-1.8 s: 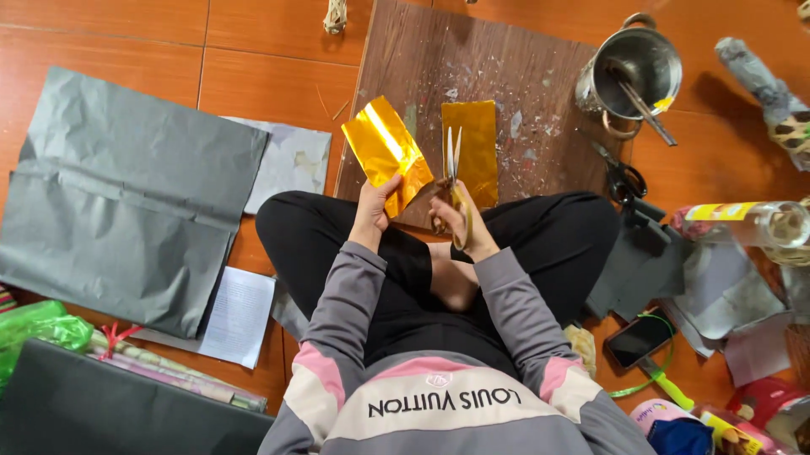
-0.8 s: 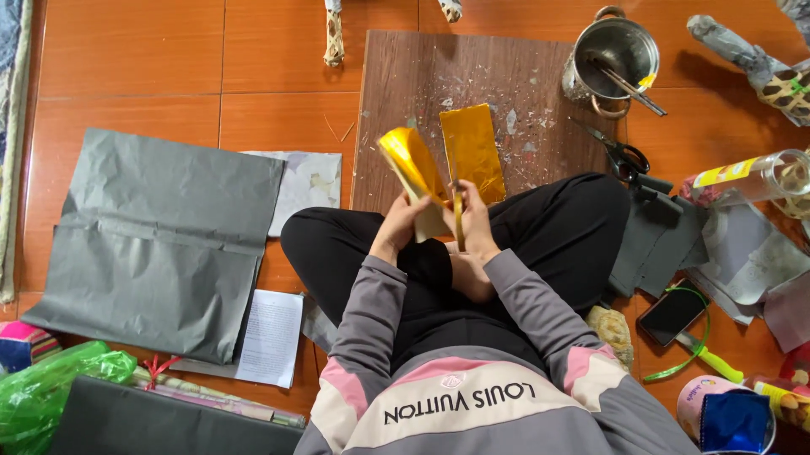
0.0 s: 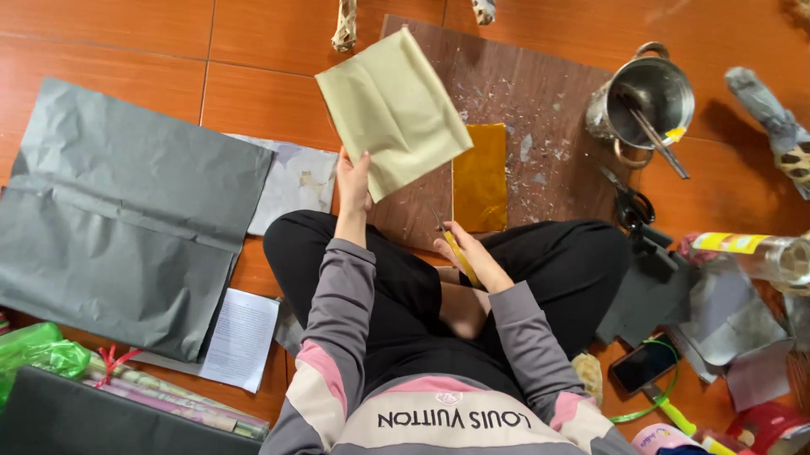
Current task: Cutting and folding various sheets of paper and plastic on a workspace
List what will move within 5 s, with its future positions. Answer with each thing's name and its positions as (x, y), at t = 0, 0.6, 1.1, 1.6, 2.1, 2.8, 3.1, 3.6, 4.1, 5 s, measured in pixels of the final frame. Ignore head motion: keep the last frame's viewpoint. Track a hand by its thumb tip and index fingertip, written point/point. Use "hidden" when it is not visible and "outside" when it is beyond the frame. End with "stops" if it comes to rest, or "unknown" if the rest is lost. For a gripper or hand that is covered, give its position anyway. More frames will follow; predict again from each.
gold-handled scissors: (456, 248) (448, 223) (446, 222) (442, 217) (444, 210) (451, 194) (447, 188) (537, 161) stops
gold foil paper with pale backing: (392, 114) (421, 128) (429, 160) (433, 166) (441, 172) (442, 188) (427, 192) (451, 195) (453, 196) (403, 169)
rectangular gold foil sheets: (480, 179) (480, 179) (480, 179) (480, 179) (480, 179) (480, 179) (480, 179) (480, 179) (480, 179) (471, 165)
left hand: (370, 150)/(356, 135) (393, 157)/(383, 140) (401, 175)/(398, 159) (400, 182)/(401, 165) (407, 189)/(411, 175) (416, 200)/(418, 188) (410, 205)/(411, 192) (436, 209)/(436, 193) (437, 202)/(434, 197) (398, 178)/(387, 169)
right hand: (439, 232)/(442, 221) (439, 220)/(436, 231) (446, 212)/(432, 228) (450, 199)/(433, 226) (450, 192)/(433, 202) (453, 180)/(438, 191) (447, 173)/(440, 190) (526, 174)/(548, 157) (481, 189)/(489, 198) (476, 195)/(503, 177)

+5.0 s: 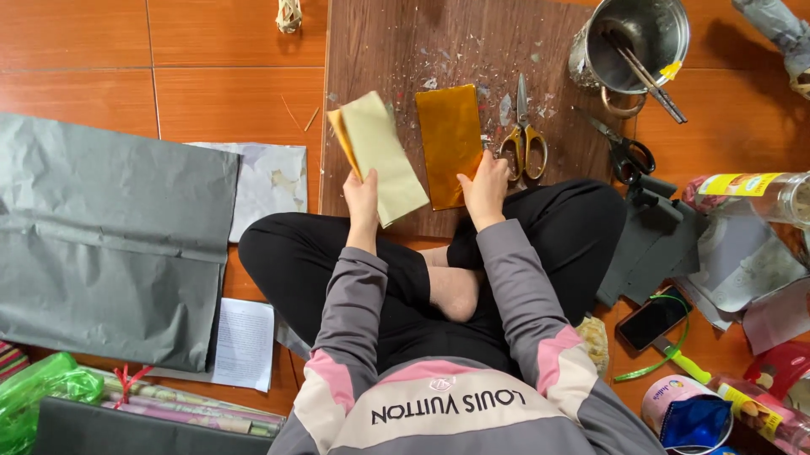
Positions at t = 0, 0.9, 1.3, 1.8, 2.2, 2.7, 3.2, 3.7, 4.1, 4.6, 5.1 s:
gold foil paper with pale backing: (380, 158) (390, 149) (390, 174) (325, 234) (350, 237) (350, 228) (355, 230) (323, 235) (235, 345) (251, 366) (251, 366)
rectangular gold foil sheets: (451, 144) (419, 155) (394, 180) (321, 246) (347, 247) (411, 201) (371, 225) (394, 172) (418, 172) (351, 284) (371, 292)
left hand: (374, 168)/(362, 159) (395, 170)/(402, 166) (378, 188)/(391, 184) (318, 255)/(331, 239) (336, 241)/(347, 230) (327, 239)/(338, 225) (333, 238)/(345, 222) (289, 256)/(311, 231) (230, 355)/(230, 348) (263, 285)/(306, 245) (344, 254)/(357, 246)
right hand: (461, 175)/(487, 152) (407, 207)/(406, 174) (386, 251)/(373, 220) outside (372, 239)/(381, 235) (447, 195)/(452, 170) (378, 239)/(384, 235) (419, 203)/(420, 211) (443, 188)/(447, 196) (406, 284)/(410, 282) (411, 276)/(413, 275)

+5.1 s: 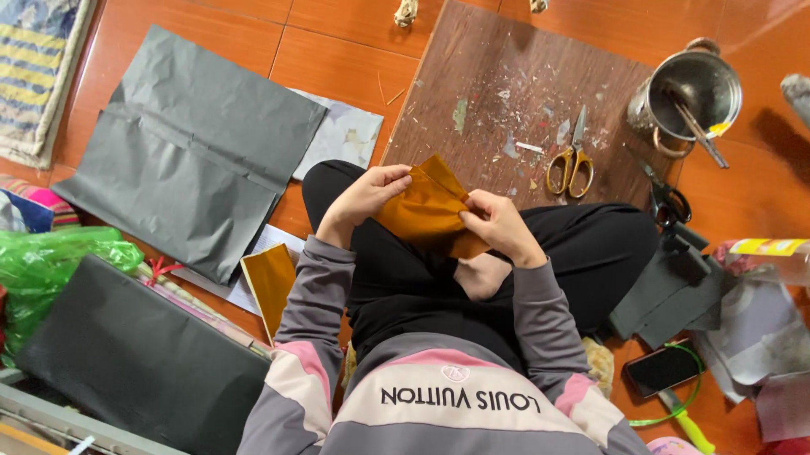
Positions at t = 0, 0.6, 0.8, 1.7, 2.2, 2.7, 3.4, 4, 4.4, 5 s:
gold-handled scissors: (573, 154) (573, 154) (573, 154) (573, 154) (574, 150) (486, 193) (482, 188) stops
rectangular gold foil sheets: (429, 209) (444, 204) (442, 197) (487, 148) (477, 142) (467, 121) (479, 136) (485, 147) (487, 152) (485, 159)
left hand: (412, 177)/(424, 177) (426, 193)/(426, 176) (422, 182)/(421, 168) (457, 143)/(449, 137) (448, 143)/(440, 133) (441, 132)/(428, 122) (450, 139)/(441, 131) (456, 146)/(448, 136) (458, 153)/(450, 142) (456, 155)/(448, 144)
right hand: (461, 217)/(463, 216) (468, 204)/(461, 200) (474, 209)/(470, 197) (536, 153)/(533, 157) (563, 172)/(590, 144) (486, 177)/(478, 183) (481, 164)/(475, 174) (484, 156)/(476, 172) (487, 151)/(477, 171) (491, 149)/(485, 170)

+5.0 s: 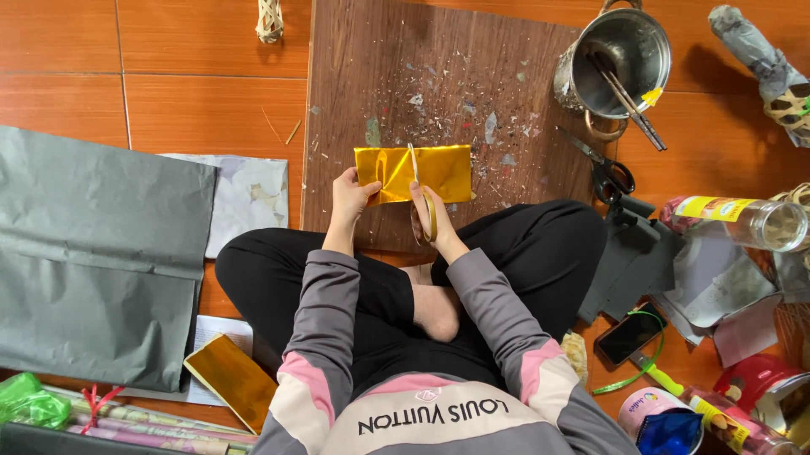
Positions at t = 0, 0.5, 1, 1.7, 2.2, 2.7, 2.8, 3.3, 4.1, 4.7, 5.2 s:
gold-handled scissors: (419, 195) (413, 183) (491, 109) (512, 99) (512, 99) (512, 99) (512, 99) (512, 99) (512, 99) (512, 99) (526, 108)
rectangular gold foil sheets: (413, 174) (406, 170) (406, 173) (424, 163) (418, 164) (411, 188) (417, 187) (425, 182) (692, 166) (641, 158) (641, 158)
left hand: (380, 180)/(367, 167) (374, 182)/(361, 172) (375, 192)/(366, 183) (407, 178)/(402, 171) (408, 175)/(399, 170) (393, 199)/(398, 176) (400, 197)/(404, 174) (407, 192)/(409, 159) (404, 222)/(403, 211) (203, 227)/(203, 223) (154, 345)/(131, 356)
right hand: (414, 180)/(414, 200) (399, 174)/(401, 195) (478, 132)/(486, 114) (441, 155)/(462, 148) (428, 169)/(433, 154) (425, 192)/(420, 176) (431, 189)/(425, 172) (443, 179)/(438, 170) (692, 191)/(691, 177) (550, 179)/(553, 167) (509, 156)/(521, 143)

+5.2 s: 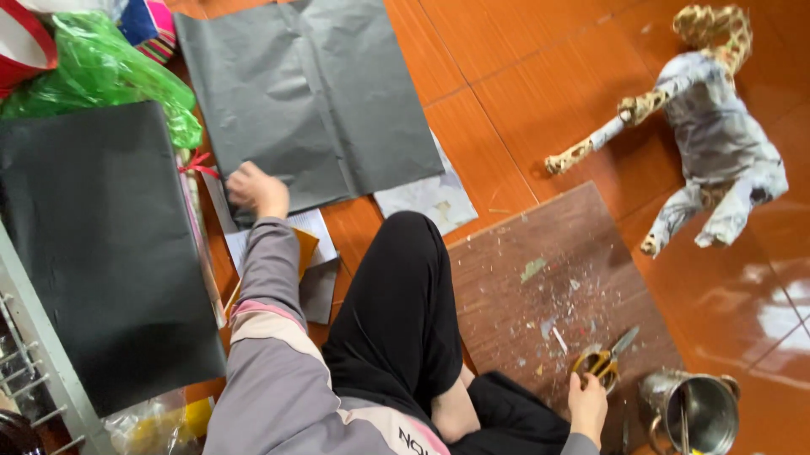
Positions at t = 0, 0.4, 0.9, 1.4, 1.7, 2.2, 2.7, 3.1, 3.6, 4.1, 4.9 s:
large dark grey paper sheet: (310, 104) (319, 105) (400, 129) (508, 231) (517, 264) (553, 373) (554, 337) (676, 262) (536, 249) (521, 250) (526, 249)
left hand: (267, 182)/(250, 170) (257, 181)/(243, 183) (405, 185)/(405, 196) (472, 265)/(476, 250) (449, 215)/(437, 181) (516, 237)/(503, 227) (508, 187)/(510, 180) (618, 96)/(606, 103) (449, 197)/(445, 196) (438, 200)/(425, 200) (506, 268)/(526, 254)
right hand: (573, 372)/(583, 375) (577, 373)/(598, 383) (517, 341)/(530, 329) (497, 323)/(499, 321) (587, 383)/(576, 378) outside outside outside (571, 371)/(569, 390) (557, 365)/(555, 376) (550, 365)/(549, 377)

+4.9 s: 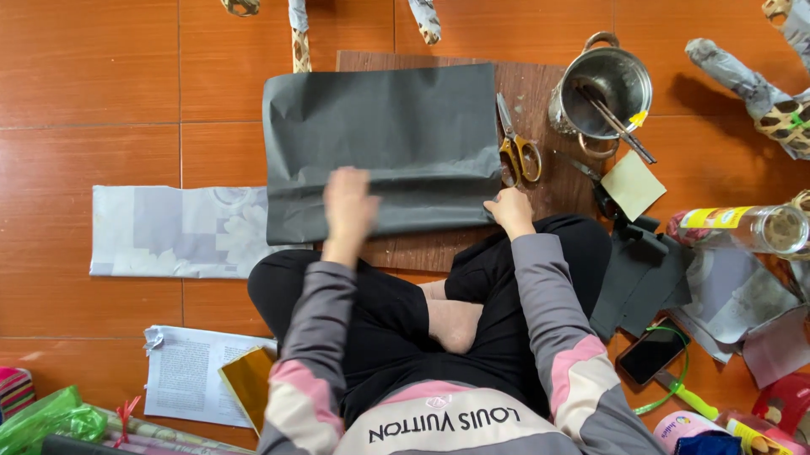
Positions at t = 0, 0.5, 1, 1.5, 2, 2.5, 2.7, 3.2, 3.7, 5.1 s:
large dark grey paper sheet: (382, 152) (379, 152) (377, 150) (375, 154) (380, 154) (396, 162) (392, 161) (392, 165) (390, 138) (392, 139)
left hand: (370, 198)/(363, 175) (421, 204)/(413, 179) (420, 205)/(413, 179) (415, 208)/(409, 181) (408, 198)/(400, 173) (339, 168)/(341, 158) (291, 171)/(270, 166) (284, 163)/(272, 171) (249, 137)/(250, 140) (263, 170)/(265, 183)
right hand: (486, 204)/(496, 211) (487, 206)/(495, 212) (488, 205)/(499, 209) (412, 193)/(411, 174) (492, 153)/(500, 136) (496, 152)/(506, 148) (499, 156)/(504, 156) (499, 145)/(512, 149) (530, 94)/(536, 102) (507, 117)/(506, 119)

